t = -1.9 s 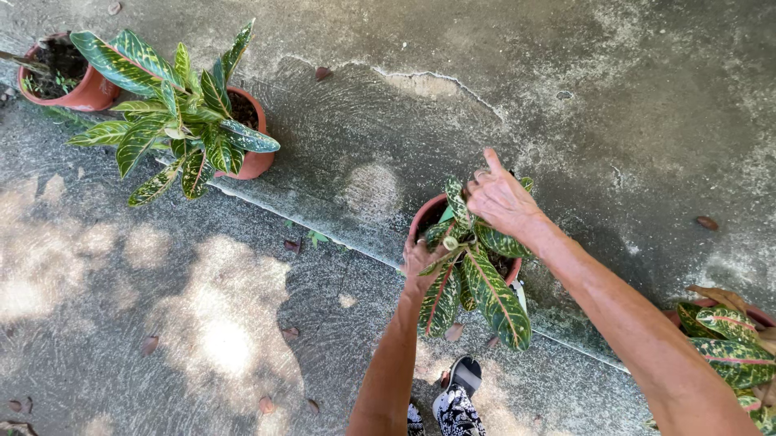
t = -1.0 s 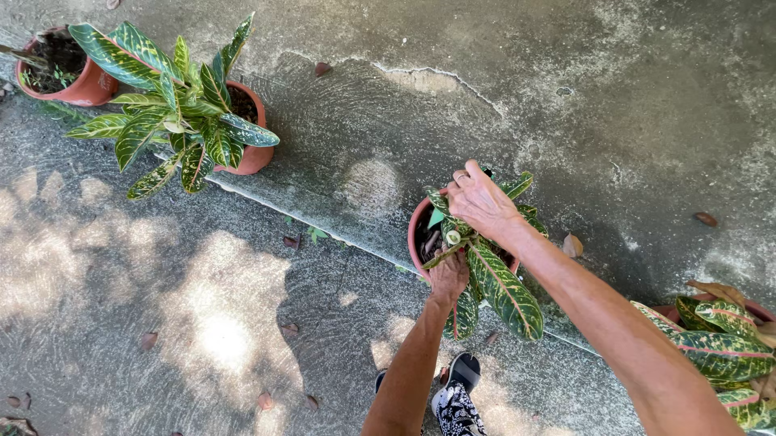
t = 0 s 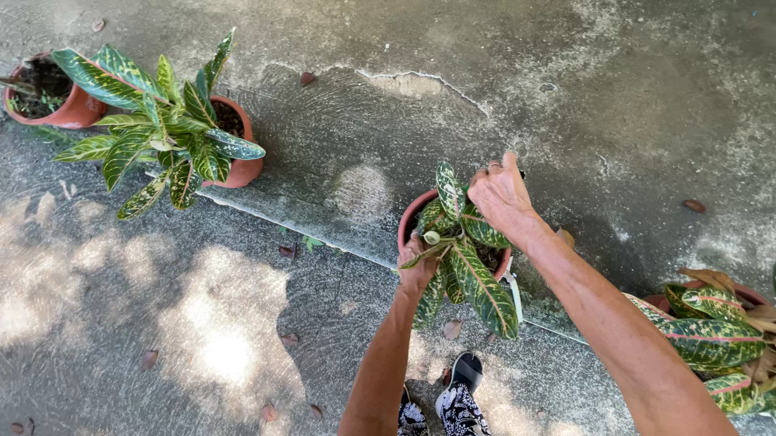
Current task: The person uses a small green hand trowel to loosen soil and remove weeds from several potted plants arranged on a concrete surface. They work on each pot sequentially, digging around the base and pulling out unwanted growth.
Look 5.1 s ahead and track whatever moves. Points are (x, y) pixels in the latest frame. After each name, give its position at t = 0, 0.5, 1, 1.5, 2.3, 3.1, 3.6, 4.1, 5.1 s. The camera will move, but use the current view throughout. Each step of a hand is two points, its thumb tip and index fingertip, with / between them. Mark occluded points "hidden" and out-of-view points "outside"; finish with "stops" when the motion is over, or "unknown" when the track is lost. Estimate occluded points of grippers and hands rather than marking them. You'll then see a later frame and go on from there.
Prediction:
green hand trowel: (460, 208) (495, 201) (527, 227) (529, 256) (535, 279) (543, 273) (525, 269) (515, 252) (605, 300)
white-handled pruning shears: (512, 286) (512, 286) (512, 286) (512, 286) hidden hidden hidden (513, 268) (549, 316)
left hand: (438, 245)/(418, 233) (418, 227)/(395, 210) (436, 220)/(430, 190) (514, 277)/(506, 257) (510, 287)/(503, 259) (561, 309)/(525, 285) (521, 287)/(501, 269) (501, 283)/(502, 277) (569, 329)/(564, 326)
right hand: (493, 198)/(496, 193) (537, 212)/(536, 211) (555, 246)/(555, 244) (549, 293)/(550, 271) (553, 313)/(555, 305) (567, 319)/(571, 299) (548, 316)/(551, 292) (517, 292)/(535, 277) (606, 358)/(625, 337)

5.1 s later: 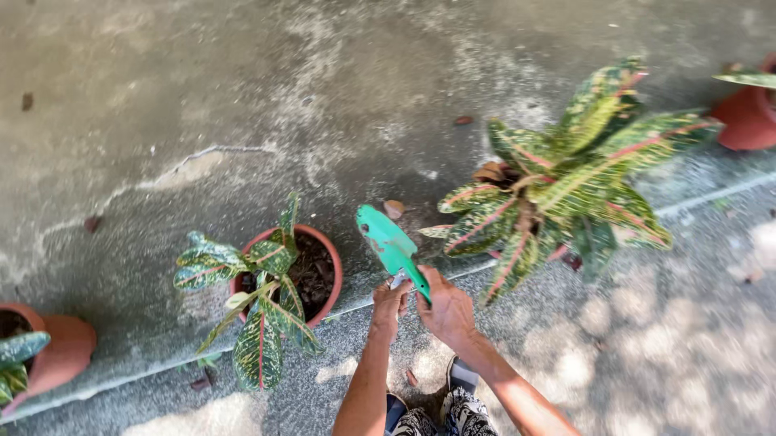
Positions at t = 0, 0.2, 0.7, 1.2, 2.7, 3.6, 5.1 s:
green hand trowel: (392, 246) (455, 265) (539, 339) (618, 316) (562, 231) (564, 214) (563, 227)
white-handled pruning shears: (398, 280) (444, 306) (502, 370) hidden (534, 216) hidden hidden
left hand: (413, 281)/(411, 281) (459, 313)/(456, 303) (500, 357)/(499, 360) (530, 325)/(538, 298) (525, 217)/(513, 193) (530, 217)/(519, 195) (530, 214)/(521, 195)
right hand: (423, 293)/(423, 265) (477, 325)/(485, 303) (550, 408)/(563, 384) (625, 372)/(636, 354) (581, 271)/(578, 249) (591, 254)/(578, 227) (577, 260)/(572, 246)

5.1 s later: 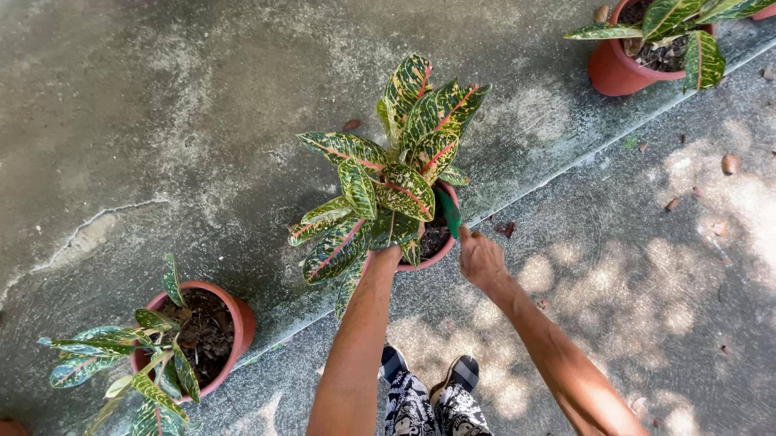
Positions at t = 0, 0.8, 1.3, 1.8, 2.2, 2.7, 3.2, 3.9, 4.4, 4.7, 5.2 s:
green hand trowel: (450, 213) (467, 217) (449, 251) (454, 245) (443, 259) (443, 257) (448, 244) (448, 234) (468, 218) (511, 211) (534, 181)
white-handled pruning shears: hidden hidden hidden hidden hidden hidden hidden hidden hidden (467, 244) (511, 190)
left hand: (418, 207)/(408, 191) (416, 206)/(405, 190) (412, 203)/(402, 188) (411, 205)/(402, 193) (410, 204)/(402, 193) (410, 204)/(402, 193) (408, 202)/(400, 192) (406, 201)/(399, 192) (415, 209)/(408, 202) (465, 232)/(455, 224) (516, 187)/(513, 185)
right hand: (467, 241)/(463, 228) (507, 221)/(493, 212) (474, 248)/(484, 247) (488, 247)/(484, 238) (466, 262)/(460, 254) (469, 261)/(464, 254) (473, 248)/(468, 241) (482, 228)/(487, 233) (507, 214)/(503, 209) (548, 210)/(551, 205) (578, 202)/(576, 190)

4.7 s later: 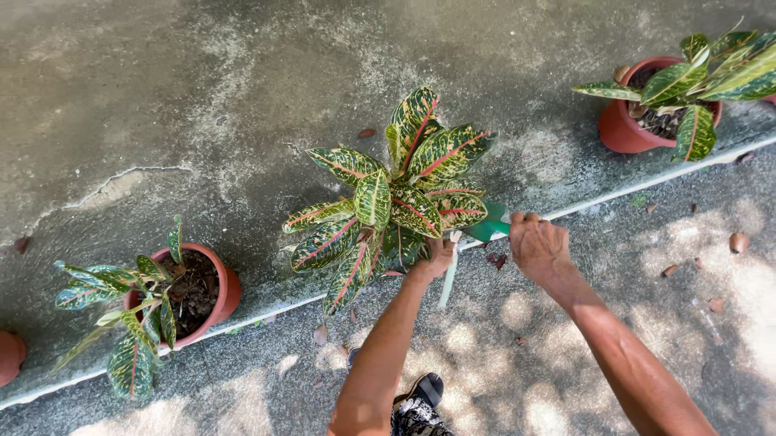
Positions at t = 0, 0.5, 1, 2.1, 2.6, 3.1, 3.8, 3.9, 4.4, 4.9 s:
green hand trowel: (489, 224) (515, 202) (479, 157) (410, 172) (433, 137) (371, 141) (493, 163) (469, 168) (433, 177) (394, 186)
white-handled pruning shears: (452, 251) (492, 205) (406, 66) (355, 193) (365, 177) (353, 134) (447, 75) (447, 77) (403, 114) (416, 121)
left hand: (452, 239)/(445, 231) (496, 203)/(495, 202) (404, 74)/(400, 60) (413, 165)/(360, 152) (423, 165)/(362, 157) (358, 135)/(342, 130) (451, 82)/(435, 74) (465, 92)/(448, 83) (424, 124)/(401, 116) (419, 123)/(414, 130)
right hand: (521, 229)/(525, 225) (550, 227)/(552, 217) (505, 176)/(495, 158) (458, 182)/(439, 181) (480, 137)/(459, 132) (437, 171)/(425, 156) (481, 169)/(483, 162) (471, 179)/(469, 172) (448, 202)/(435, 191) (451, 208)/(430, 197)

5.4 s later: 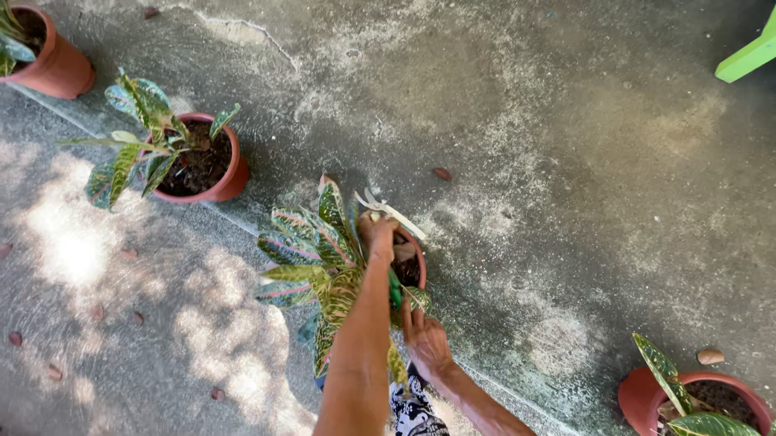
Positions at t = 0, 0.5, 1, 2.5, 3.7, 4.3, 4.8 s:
green hand trowel: (394, 287) (417, 282) (409, 269) (405, 239) (398, 239) (401, 236) (403, 244)
white-handled pruning shears: (386, 212) (366, 211) (389, 226) (362, 214) (360, 209) stops
left hand: (386, 218)/(381, 210) (356, 214)/(359, 216) (385, 223)/(381, 227) (355, 218)/(349, 218) (357, 214)/(356, 209) stops
right hand: (417, 326)/(408, 297) (449, 322)/(447, 297) (439, 302)/(436, 281) (426, 262)/(421, 244) (422, 255)/(405, 239) (424, 252)/(407, 234) (449, 265)/(426, 247)

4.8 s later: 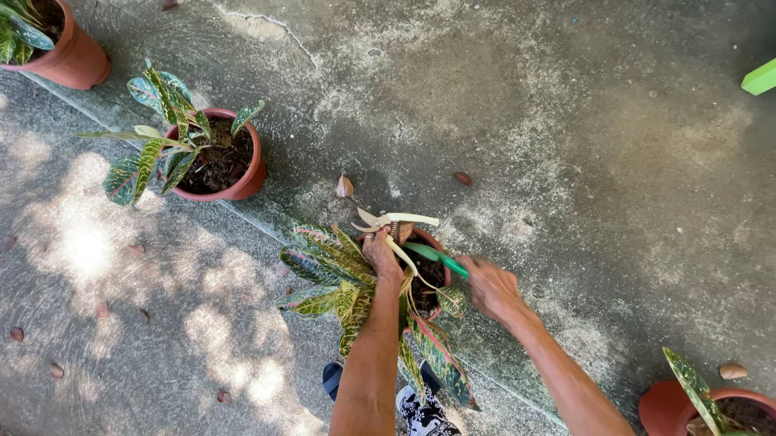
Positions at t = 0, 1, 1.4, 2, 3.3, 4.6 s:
green hand trowel: (436, 257) (422, 198) (434, 198) (463, 229) (500, 267) outside
white-handled pruning shears: (386, 222) (411, 240) (417, 240) (455, 269) (474, 295) outside
large dry brown leaf: (404, 230) hidden hidden (412, 204) (536, 247) hidden
left hand: (386, 229)/(385, 223) (410, 228)/(413, 223) (417, 228)/(418, 227) (401, 224)/(398, 215) (473, 238)/(470, 232) outside
right hand: (484, 280)/(460, 262) (411, 270)/(434, 222) (418, 264)/(432, 231) (468, 300)/(478, 263) (471, 320)/(489, 298) outside

